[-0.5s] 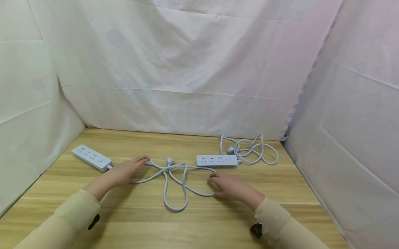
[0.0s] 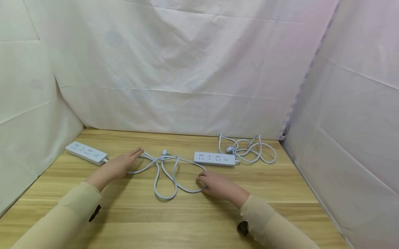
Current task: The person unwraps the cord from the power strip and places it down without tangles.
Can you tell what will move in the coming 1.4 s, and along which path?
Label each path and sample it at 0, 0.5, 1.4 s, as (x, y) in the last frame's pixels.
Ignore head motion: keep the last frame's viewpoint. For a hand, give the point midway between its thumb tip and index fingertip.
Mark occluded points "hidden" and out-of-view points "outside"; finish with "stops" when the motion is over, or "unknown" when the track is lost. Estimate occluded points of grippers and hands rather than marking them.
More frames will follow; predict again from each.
right hand: (200, 188) (191, 183) (181, 173)

